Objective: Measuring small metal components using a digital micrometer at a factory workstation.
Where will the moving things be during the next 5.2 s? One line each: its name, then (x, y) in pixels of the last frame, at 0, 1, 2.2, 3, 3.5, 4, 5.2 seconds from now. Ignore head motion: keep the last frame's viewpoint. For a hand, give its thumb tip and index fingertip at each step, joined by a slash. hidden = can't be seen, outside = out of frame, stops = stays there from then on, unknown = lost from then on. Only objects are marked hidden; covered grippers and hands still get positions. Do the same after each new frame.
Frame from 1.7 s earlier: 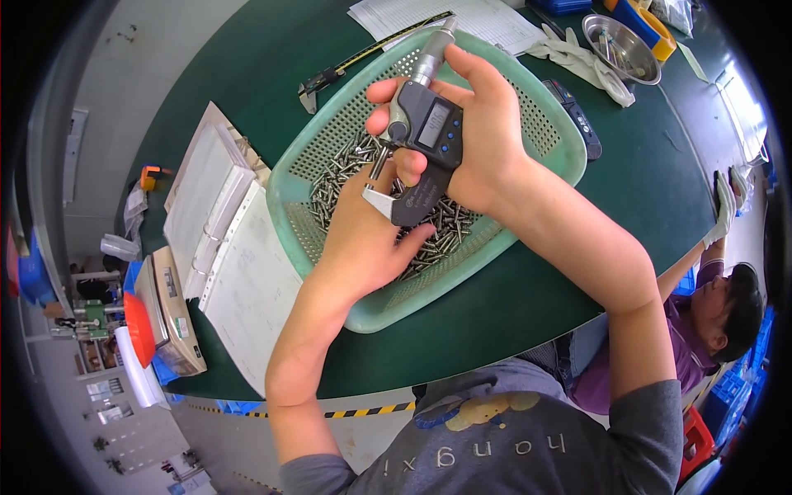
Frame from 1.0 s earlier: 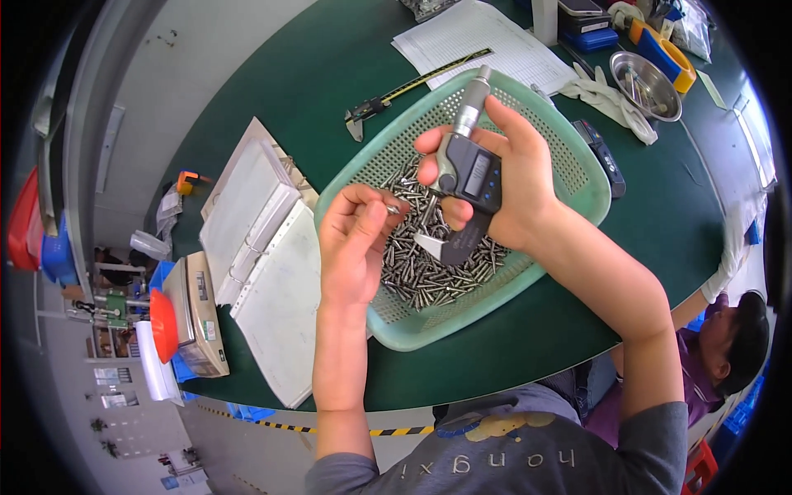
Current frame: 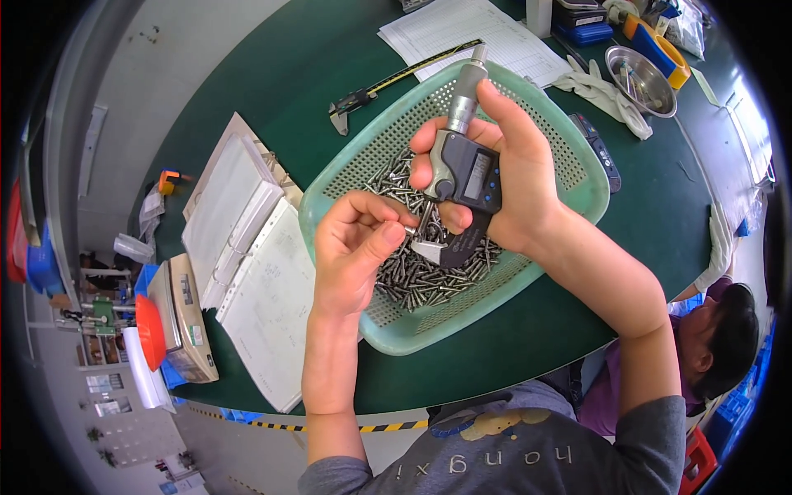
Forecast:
digital micrometer: (464, 172) (462, 160) (467, 166) (461, 169) (459, 173) (457, 181) (405, 149)
small steel pin: hidden hidden (408, 223) (411, 232) (413, 237) (409, 240) hidden
left hand: (398, 226)/(389, 214) (436, 246)/(437, 230) (404, 219)/(393, 212) (406, 226)/(407, 216) (411, 237)/(408, 227) (403, 241)/(401, 219) (378, 214)/(376, 203)
right hand: (490, 83)/(422, 143) (496, 89)/(421, 126) (497, 88)/(423, 137) (480, 95)/(417, 141) (477, 85)/(418, 148) (474, 86)/(408, 158) (442, 85)/(387, 134)

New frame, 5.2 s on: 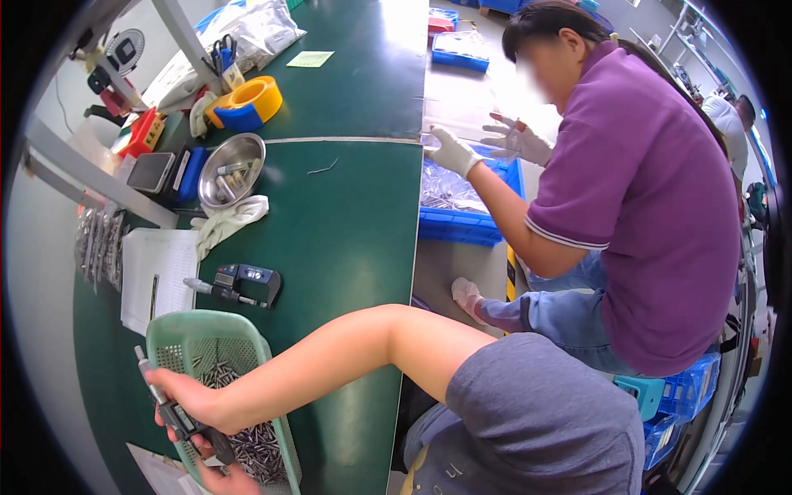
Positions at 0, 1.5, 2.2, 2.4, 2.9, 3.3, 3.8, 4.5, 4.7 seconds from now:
digital micrometer: (178, 420) (197, 409) (193, 414) (195, 419) (191, 409) (193, 410) (190, 408) (196, 417) (194, 418)
small steel pin: hidden (216, 459) (220, 459) (220, 462) (221, 443) hidden hidden hidden hidden
small steel pin: hidden hidden hidden hidden hidden hidden (209, 442) (216, 459) (218, 459)
left hand: (222, 449)/(215, 446) (212, 463)/(203, 463) (217, 463)/(207, 461) (214, 464)/(204, 456) (227, 447)/(211, 441) (258, 430)/(248, 425) (220, 447)/(202, 442) (213, 465)/(204, 459) (214, 464)/(207, 458)

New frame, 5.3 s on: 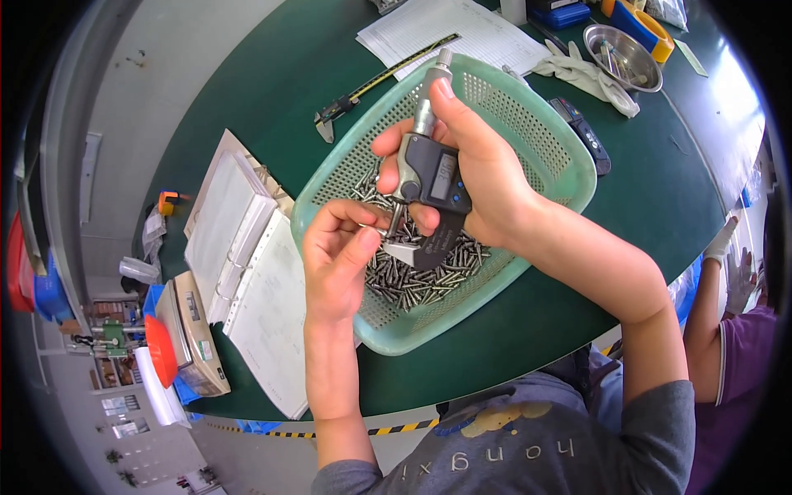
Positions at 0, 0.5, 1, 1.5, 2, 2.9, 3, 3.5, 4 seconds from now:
digital micrometer: (431, 173) (437, 156) (433, 158) (437, 155) (435, 156) (439, 170) (439, 171) (437, 175) (434, 168)
left hand: (372, 234)/(368, 218) (426, 226)/(421, 204) (429, 212)/(428, 201) (434, 222)/(429, 203) (439, 230)/(442, 209) (382, 232)/(379, 219) (386, 234)/(381, 220) (393, 244)/(387, 226) (380, 223)/(373, 211)
right hand: (448, 83)/(386, 148) (468, 82)/(397, 128) (461, 83)/(394, 132) (465, 85)/(399, 128) (460, 87)/(399, 133) (453, 90)/(393, 146) (452, 92)/(392, 147) (447, 81)/(396, 153) (451, 82)/(384, 143)

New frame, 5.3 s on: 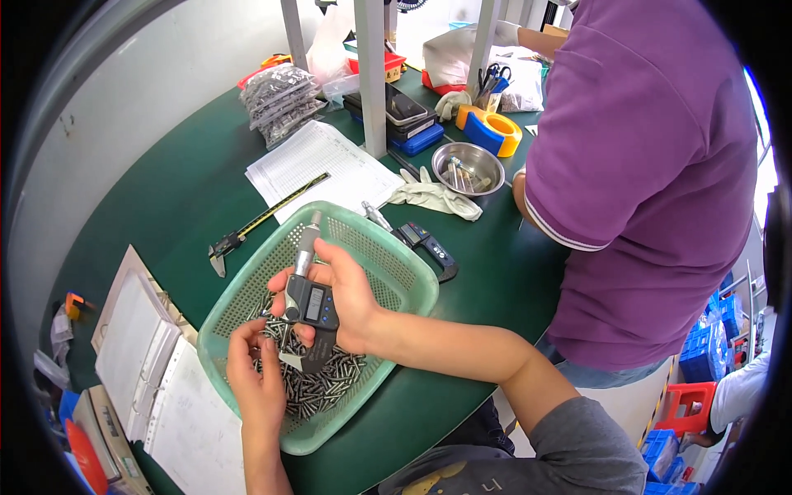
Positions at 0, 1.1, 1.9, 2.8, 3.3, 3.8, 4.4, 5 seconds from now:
small steel pin: (267, 334) (276, 338) (274, 337) (285, 352) (284, 352) (276, 354) (274, 352) (281, 349)
left hand: (268, 343)/(264, 335) (278, 344)/(274, 341) (270, 340)/(266, 328) (283, 356)/(273, 343) (278, 360)/(270, 349) (271, 358)/(258, 346) (275, 358)/(261, 342) (284, 355)/(272, 338)

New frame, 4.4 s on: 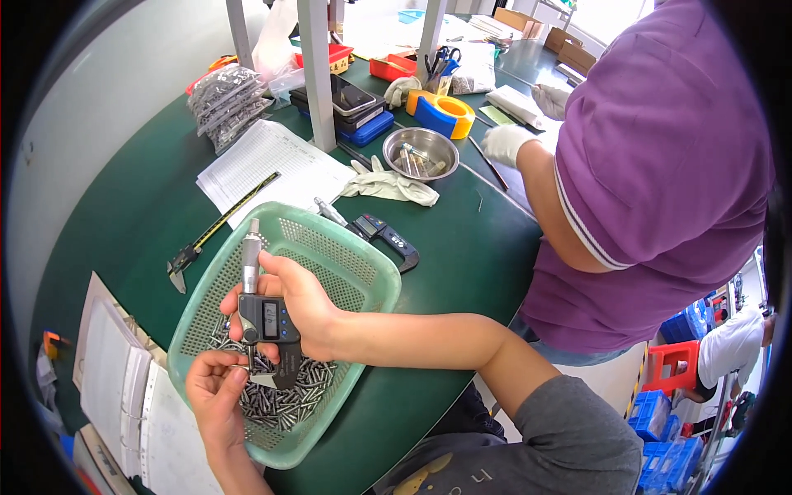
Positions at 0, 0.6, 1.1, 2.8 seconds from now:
digital micrometer: (265, 319) (275, 311) (275, 313) (267, 300)
left hand: (243, 373)/(227, 358) (251, 370)/(236, 354) (251, 372)/(238, 355) (289, 362)/(285, 342)
right hand: (266, 250)/(230, 305) (273, 242)/(235, 296) (276, 244)/(236, 303) (278, 234)/(232, 284)

